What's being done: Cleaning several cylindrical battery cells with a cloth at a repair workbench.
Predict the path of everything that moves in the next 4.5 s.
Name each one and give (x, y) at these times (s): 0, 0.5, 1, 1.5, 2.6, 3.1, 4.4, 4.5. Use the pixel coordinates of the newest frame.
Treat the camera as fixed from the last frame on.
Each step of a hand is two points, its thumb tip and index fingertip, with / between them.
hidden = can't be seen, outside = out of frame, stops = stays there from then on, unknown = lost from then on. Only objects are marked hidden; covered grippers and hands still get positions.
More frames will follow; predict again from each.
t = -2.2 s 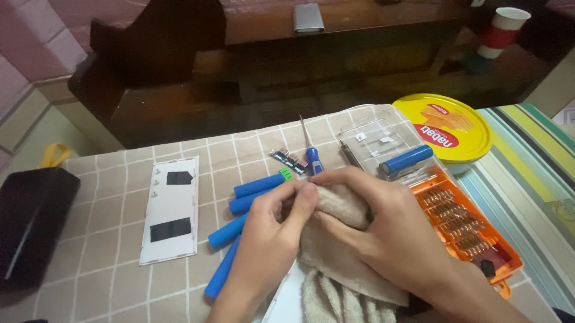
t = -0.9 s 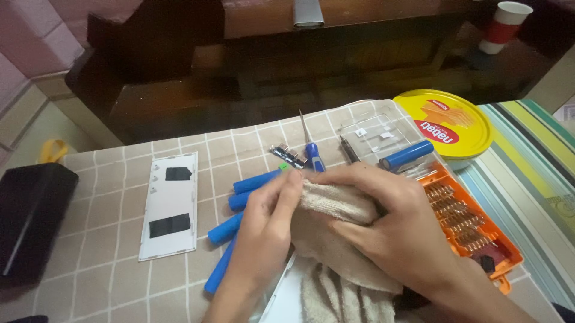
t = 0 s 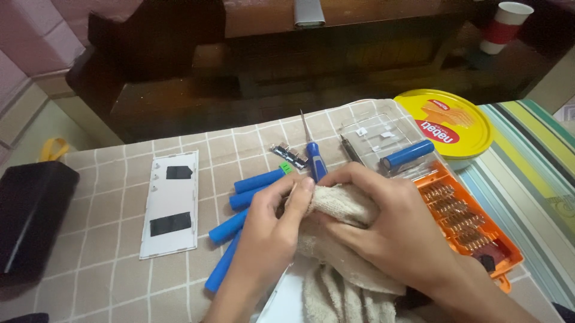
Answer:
left hand: (308, 181)/(329, 198) (300, 173)/(316, 211) (302, 173)/(326, 184) (291, 177)/(320, 181) (308, 187)/(315, 166) (309, 175)/(317, 189) (313, 187)/(324, 174) (318, 193)/(318, 177)
right hand: (317, 228)/(319, 191) (316, 225)/(320, 185) (327, 204)/(312, 176) (320, 211)/(314, 178) (332, 196)/(326, 166) (330, 203)/(329, 169) (331, 218)/(314, 177) (327, 219)/(319, 178)

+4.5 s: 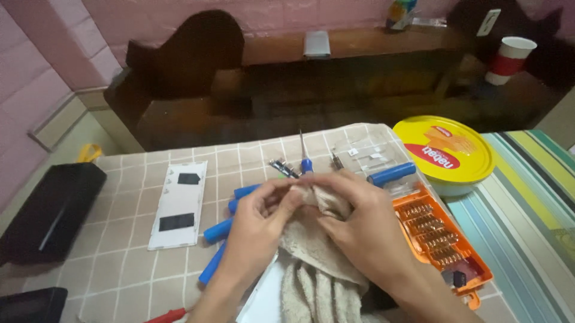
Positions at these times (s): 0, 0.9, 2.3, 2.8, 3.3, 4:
left hand: (302, 195)/(306, 184) (290, 199)/(290, 207) (307, 207)/(306, 189) (310, 209)/(313, 197) (292, 188)/(307, 199) (279, 192)/(281, 201)
right hand: (307, 217)/(302, 182) (294, 229)/(301, 196) (314, 215)/(302, 188) (308, 217)/(300, 193) (311, 217)/(305, 188) (295, 225)/(300, 196)

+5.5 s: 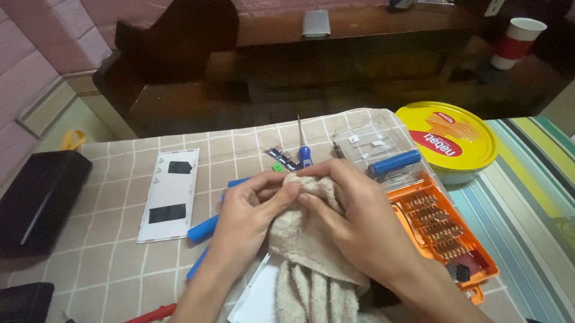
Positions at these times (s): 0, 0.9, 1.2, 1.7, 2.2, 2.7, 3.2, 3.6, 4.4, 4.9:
left hand: (298, 187)/(301, 180) (299, 192)/(301, 194) (301, 190)/(303, 194) (279, 172)/(302, 185) (267, 165)/(297, 180) (259, 164)/(288, 177) (288, 176)/(300, 160) (282, 172)/(307, 175) (287, 180)/(299, 197) (302, 193)/(309, 182)
right hand: (305, 201)/(300, 178) (299, 211)/(296, 183) (301, 215)/(297, 187) (298, 207)/(299, 185) (296, 216)/(297, 191) (296, 215)/(289, 191) (300, 201)/(300, 179) (293, 206)/(298, 176) (297, 214)/(298, 186) (300, 202)/(306, 170)

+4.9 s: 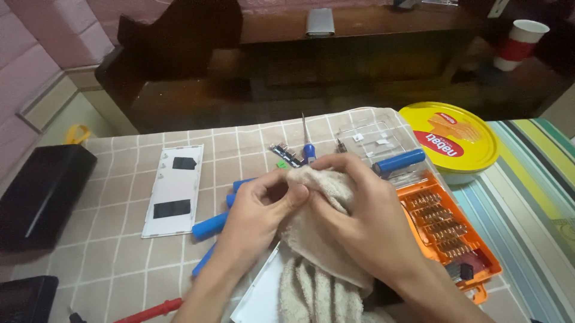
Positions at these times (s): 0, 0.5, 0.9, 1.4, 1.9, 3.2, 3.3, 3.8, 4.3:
beige terry cloth: (322, 251) (323, 255) (322, 255) (323, 258) (322, 257) (323, 264) stops
left hand: (308, 192)/(315, 181) (298, 177)/(313, 181) (306, 181)/(314, 186) (314, 194)/(310, 174) (292, 170)/(309, 188) (300, 179)/(312, 181) (295, 174)/(312, 194) (298, 173)/(312, 194) (291, 172)/(311, 189)
right hand: (306, 200)/(312, 168) (314, 203)/(321, 173) (326, 205)/(326, 181) (314, 205)/(321, 177) (313, 205)/(309, 181) (315, 198)/(319, 173) (319, 196)/(319, 175) (310, 204)/(312, 179) (313, 201)/(313, 169)

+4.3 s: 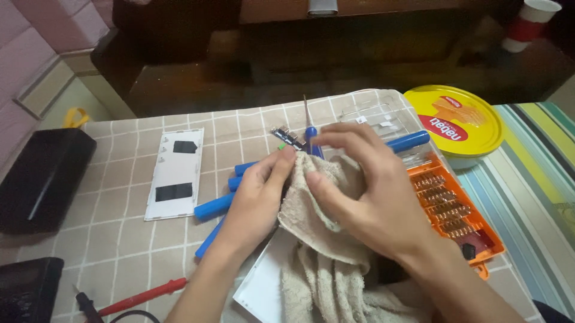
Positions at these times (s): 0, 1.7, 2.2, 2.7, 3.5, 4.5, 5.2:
beige terry cloth: (325, 247) (326, 260) (326, 244) (332, 249) (326, 242) (322, 243) (322, 249)
left hand: (290, 153)/(311, 171) (282, 151)/(303, 161) (285, 146)/(306, 168) (288, 148)/(305, 168) (261, 151)/(289, 156) (262, 148)/(294, 159) (264, 149)/(295, 162)

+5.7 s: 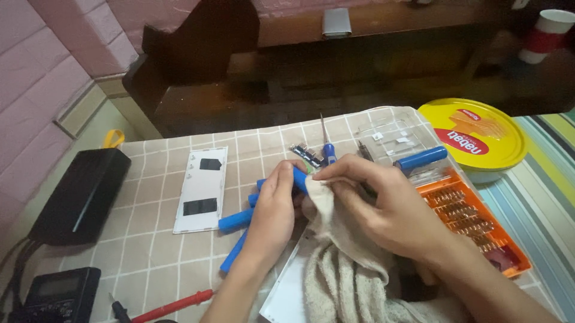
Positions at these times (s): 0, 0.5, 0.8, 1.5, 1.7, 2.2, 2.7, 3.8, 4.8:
right hand: (338, 197)/(317, 184) (319, 210)/(316, 188) (353, 189)/(326, 166) (319, 213)/(309, 191) (319, 217)/(309, 190) (320, 215)/(311, 190) (320, 208)/(313, 189) (317, 216)/(308, 186) (330, 199)/(308, 184)

